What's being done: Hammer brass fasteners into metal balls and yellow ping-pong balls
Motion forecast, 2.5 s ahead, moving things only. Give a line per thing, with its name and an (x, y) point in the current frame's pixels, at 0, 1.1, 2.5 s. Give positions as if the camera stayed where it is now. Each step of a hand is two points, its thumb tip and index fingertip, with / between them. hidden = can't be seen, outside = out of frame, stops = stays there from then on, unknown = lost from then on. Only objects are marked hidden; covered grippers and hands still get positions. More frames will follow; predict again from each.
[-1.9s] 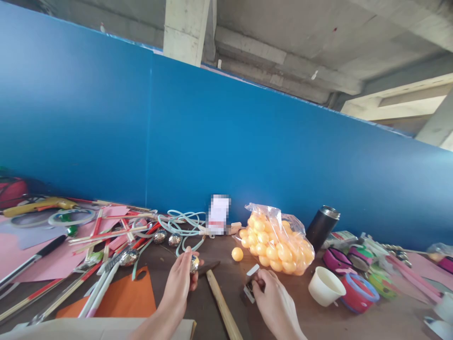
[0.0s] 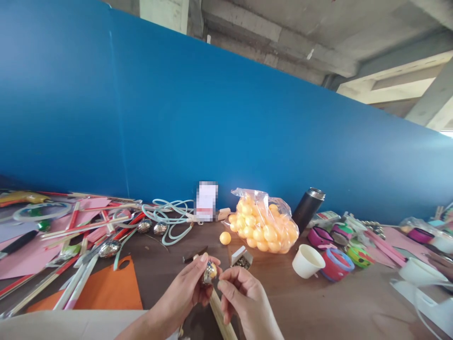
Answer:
left hand: (206, 255)/(219, 264) (211, 262)/(220, 267) (210, 264)/(219, 273)

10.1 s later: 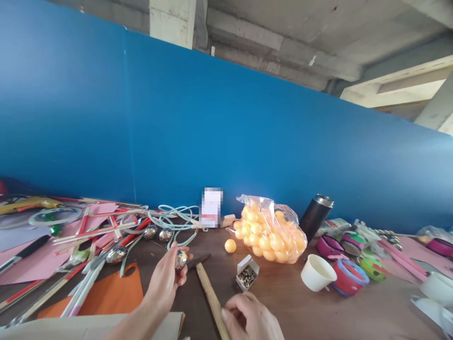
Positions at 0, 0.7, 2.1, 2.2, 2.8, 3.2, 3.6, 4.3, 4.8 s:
ball studded with metal tacks: (181, 260) (185, 261) (219, 294) (219, 294) (223, 290) stops
left hand: (180, 245)/(186, 250) (185, 245)/(190, 251) (215, 269)/(230, 289) (215, 269)/(230, 289) (220, 279)/(231, 274) (223, 282)/(232, 276) (222, 282)/(231, 277) (224, 284)/(233, 278) (225, 284)/(233, 273)

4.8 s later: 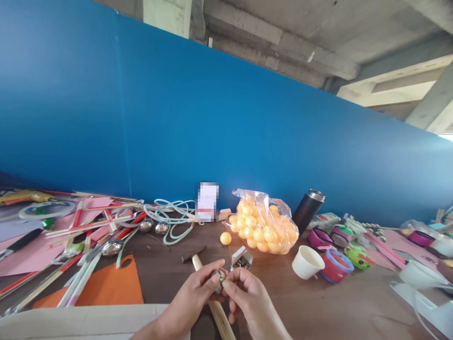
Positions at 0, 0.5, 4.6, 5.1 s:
ball studded with metal tacks: (220, 280) (219, 281) (179, 252) (180, 253)
left hand: (220, 273)/(228, 263) (222, 275)/(228, 263) (178, 238)/(182, 240) (179, 237)/(183, 241)

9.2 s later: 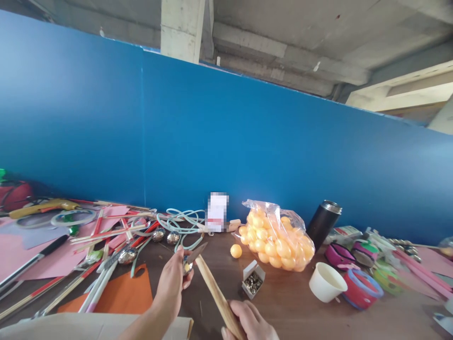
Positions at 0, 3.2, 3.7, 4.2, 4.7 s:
left hand: (187, 248)/(190, 255) (191, 249)/(195, 254) (194, 250)/(198, 256) stops

